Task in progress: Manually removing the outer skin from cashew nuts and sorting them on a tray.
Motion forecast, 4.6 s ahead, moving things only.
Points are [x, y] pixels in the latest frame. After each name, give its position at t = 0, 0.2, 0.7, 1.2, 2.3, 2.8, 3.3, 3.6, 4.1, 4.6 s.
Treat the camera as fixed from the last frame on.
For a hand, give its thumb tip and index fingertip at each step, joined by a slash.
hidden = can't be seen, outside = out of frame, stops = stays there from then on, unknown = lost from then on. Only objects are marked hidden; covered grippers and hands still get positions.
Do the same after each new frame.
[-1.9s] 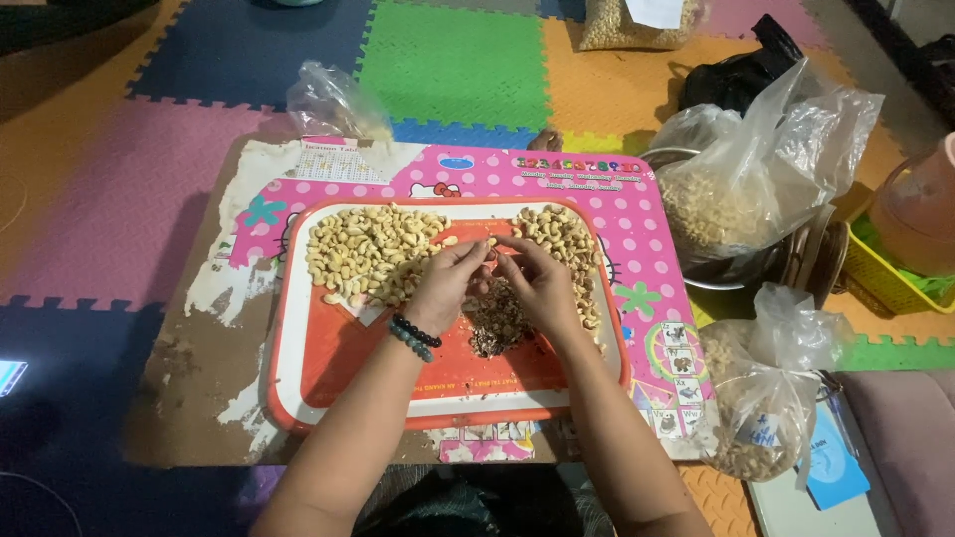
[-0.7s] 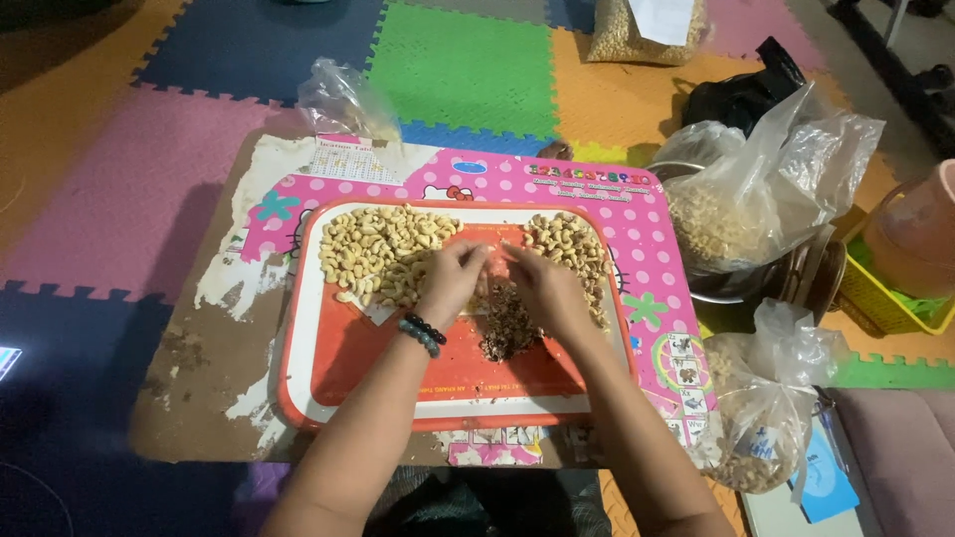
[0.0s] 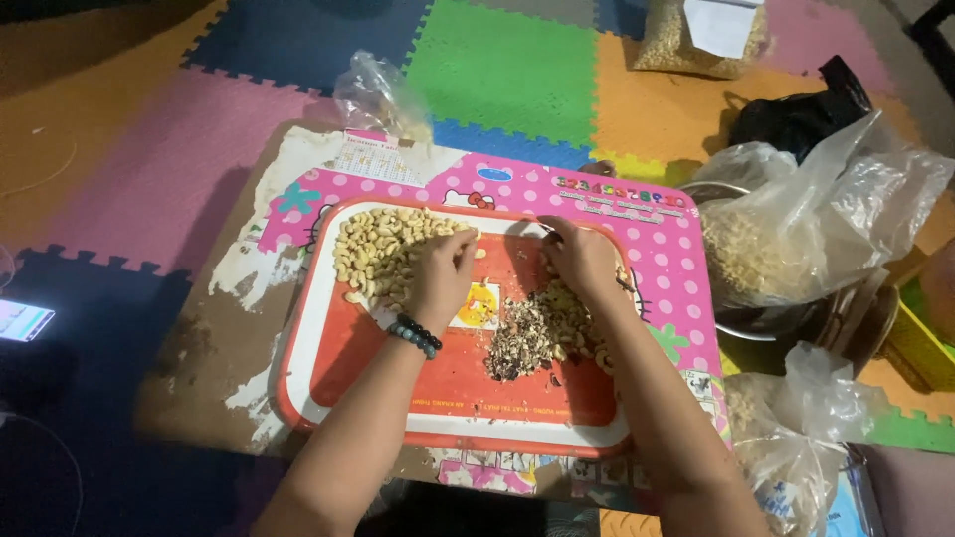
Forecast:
cashew nut: hidden [509, 257] [519, 272] [531, 267] stops
small peeling knife: [548, 240] [529, 249] [544, 262] [548, 269] stops
left hand: [472, 247]/[475, 233] [501, 257]/[505, 250] [512, 275]/[516, 259] [526, 271]/[527, 265] [524, 267]/[526, 256] [526, 273]/[526, 264] [525, 277]/[524, 264] [527, 277]/[526, 264] [529, 281]/[522, 267] [521, 271]/[524, 262]
right hand: [545, 244]/[540, 219] [522, 264]/[513, 228] [546, 272]/[544, 247] [544, 275]/[546, 259] [537, 278]/[537, 250] [528, 284]/[533, 264] [538, 289]/[540, 257] [534, 292]/[536, 265] [541, 283]/[534, 272] [542, 283]/[541, 257]

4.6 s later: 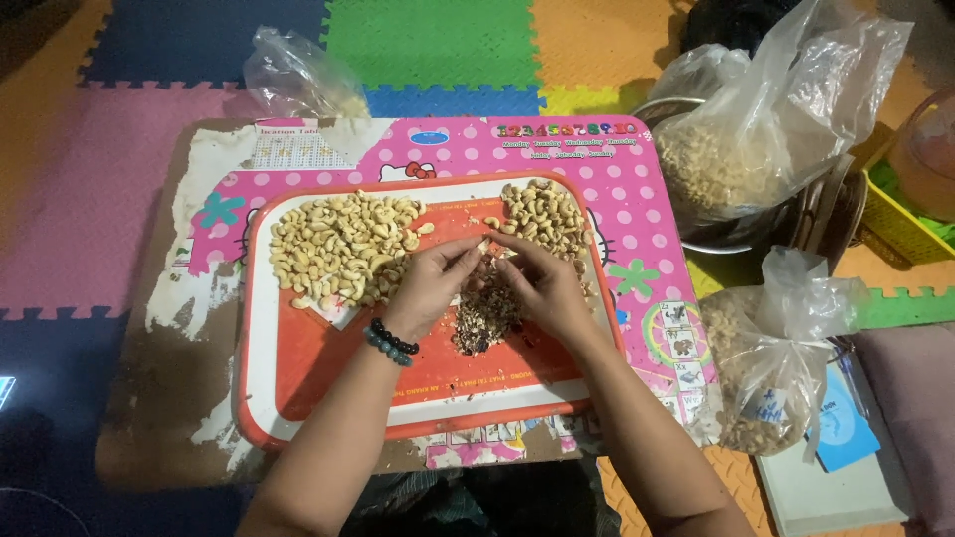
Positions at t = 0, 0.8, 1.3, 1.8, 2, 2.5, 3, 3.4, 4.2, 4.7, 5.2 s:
cashew nut: [485, 245] [481, 246] [442, 223] [421, 234] hidden hidden hidden hidden hidden hidden hidden
small peeling knife: [500, 252] [512, 247] [550, 236] [515, 226] [502, 222] [499, 230] [495, 240] [491, 249] stops
left hand: [476, 252]/[479, 241] [472, 244]/[484, 245] [445, 226]/[443, 221] [425, 232]/[413, 204] [449, 241]/[448, 218] [452, 250]/[451, 226] [451, 264]/[462, 250] [473, 241]/[468, 231] stops
right hand: [499, 262]/[493, 234] [512, 253]/[503, 229] [547, 243]/[549, 205] [491, 226]/[493, 200] [492, 226]/[486, 198] [478, 247]/[464, 215] [500, 245]/[499, 209] [485, 260]/[480, 234] [484, 255]/[479, 243] [486, 253]/[481, 237] [486, 254]/[480, 234]

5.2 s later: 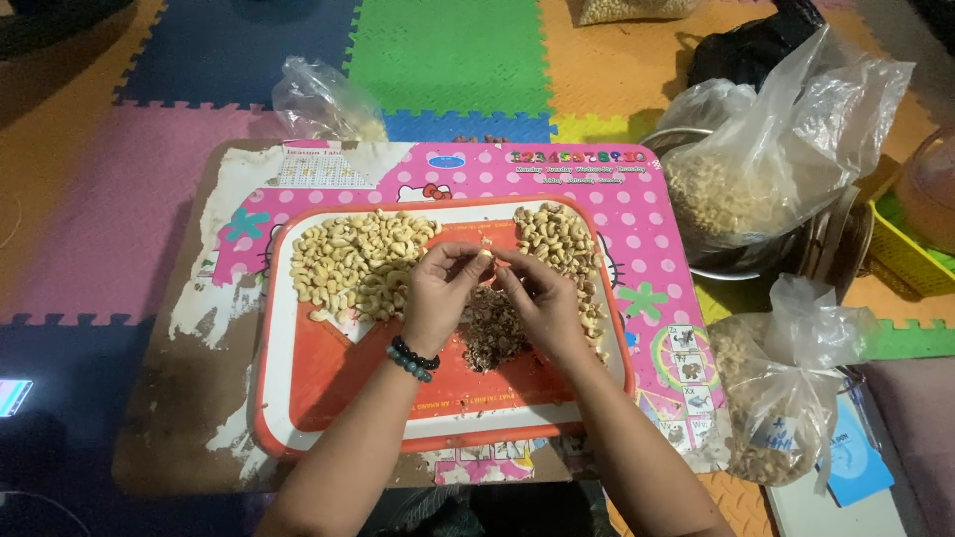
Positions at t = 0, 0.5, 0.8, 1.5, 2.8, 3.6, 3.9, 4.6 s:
cashew nut: [485, 254] [485, 253] [488, 255] [485, 254] [449, 240] [436, 249] stops
small peeling knife: [501, 264] [505, 260] [504, 261] [500, 262] [553, 245] [523, 257] [512, 262] [505, 260]
left hand: [488, 254]/[481, 250] [486, 256]/[481, 252] [490, 255]/[484, 251] [487, 255]/[483, 248] [450, 248]/[444, 238] [485, 273]/[482, 254] [492, 273]/[486, 260] [482, 261]/[481, 243]
right hand: [501, 269]/[495, 250] [504, 263]/[499, 244] [500, 265]/[495, 249] [500, 264]/[495, 248] [543, 248]/[551, 214] [511, 260]/[508, 218] [501, 277]/[508, 221] [498, 270]/[495, 244]

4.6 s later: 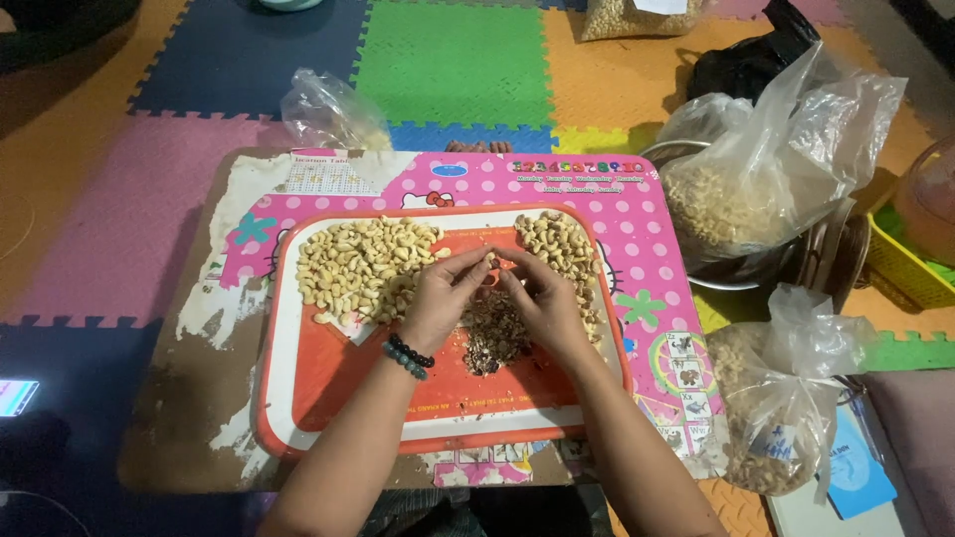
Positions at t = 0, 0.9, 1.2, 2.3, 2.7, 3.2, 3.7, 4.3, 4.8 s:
right hand: [500, 275]/[498, 250] [503, 277]/[498, 259] [504, 277]/[501, 259] [498, 277]/[496, 254] [497, 275]/[491, 252] [501, 278]/[486, 266] [494, 282]/[490, 253] [500, 278]/[495, 256] [500, 286]/[494, 267]

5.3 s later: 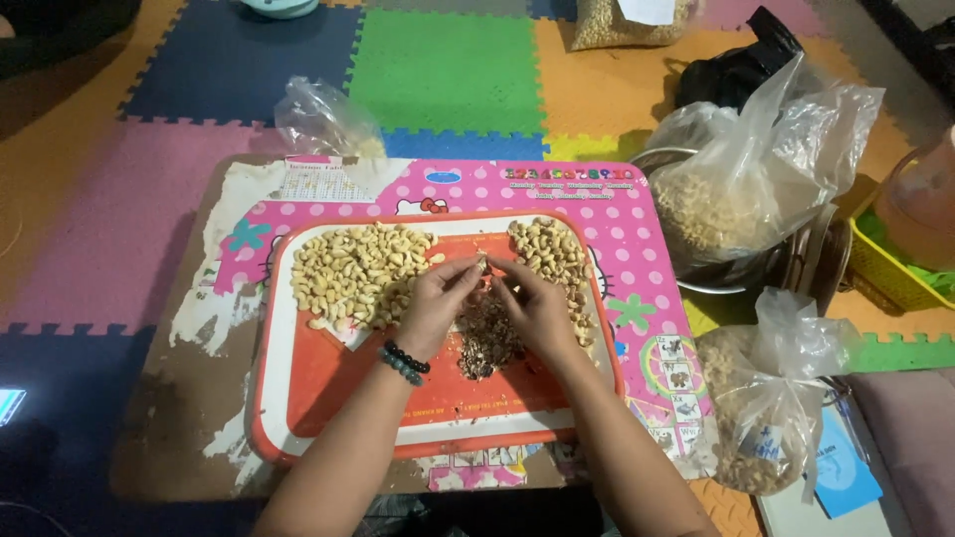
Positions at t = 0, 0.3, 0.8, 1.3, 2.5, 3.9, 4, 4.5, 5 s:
cashew nut: [482, 261] [483, 260] [480, 261] [487, 266] [453, 248] hidden hidden hidden hidden
small peeling knife: [497, 272] [498, 271] [498, 270] [504, 269] [552, 250] [495, 275] [491, 275] [491, 285] [486, 284]
left hand: [482, 269]/[481, 260] [479, 268]/[481, 264] [477, 266]/[481, 260] [480, 264]/[488, 268] [449, 252]/[450, 246] [477, 279]/[473, 258] stops
right hand: [490, 281]/[487, 259] [493, 277]/[491, 259] [496, 278]/[492, 257] [500, 275]/[496, 259] [548, 250]/[544, 234] [489, 282]/[484, 260] [485, 284]/[480, 258] [484, 294]/[481, 272] [481, 296]/[475, 272]

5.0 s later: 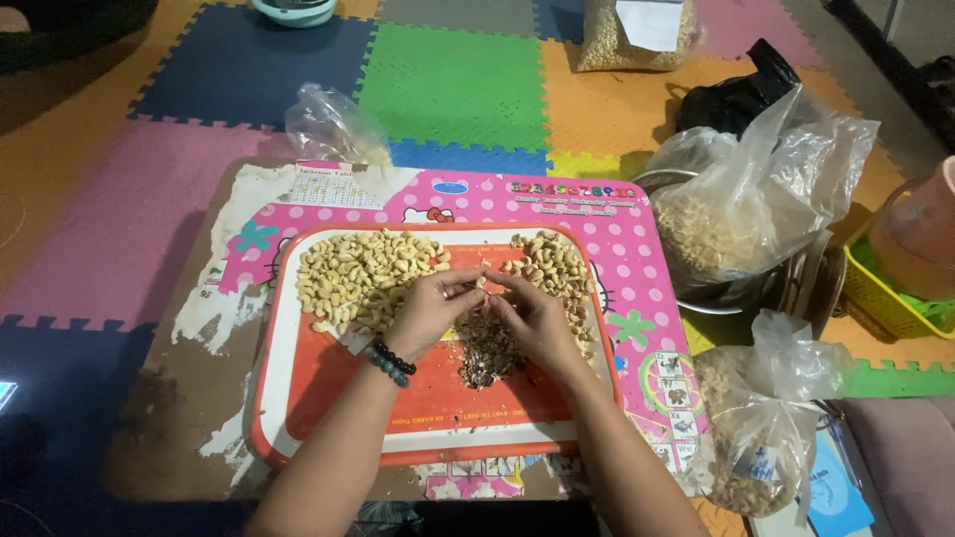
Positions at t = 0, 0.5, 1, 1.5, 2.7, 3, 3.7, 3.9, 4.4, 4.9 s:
cashew nut: [480, 280] [485, 281] [485, 278] [488, 284] [488, 283] [487, 285] [440, 259] hidden hidden hidden
cashew nut: hidden hidden hidden hidden hidden hidden hidden hidden [478, 267] [495, 277]
small peeling knife: [495, 289] [497, 287] [499, 285] hidden [501, 287] [521, 273] [564, 243] [535, 231] [497, 258] [516, 272]
left hand: [486, 291]/[481, 267] [492, 291]/[483, 276] [481, 285]/[483, 274] [481, 283]/[487, 285] [491, 289]/[487, 283] [492, 293]/[486, 286] [456, 264]/[430, 236] [455, 268]/[433, 239] [478, 279]/[477, 262] [493, 290]/[491, 272]
right hand: [489, 301]/[484, 277] [502, 294]/[488, 281] [494, 295]/[490, 268] [501, 290]/[493, 277] [499, 293]/[493, 270] [501, 293]/[489, 283] [552, 249]/[563, 209] [525, 238]/[529, 203] [476, 267]/[487, 230] [494, 276]/[513, 239]

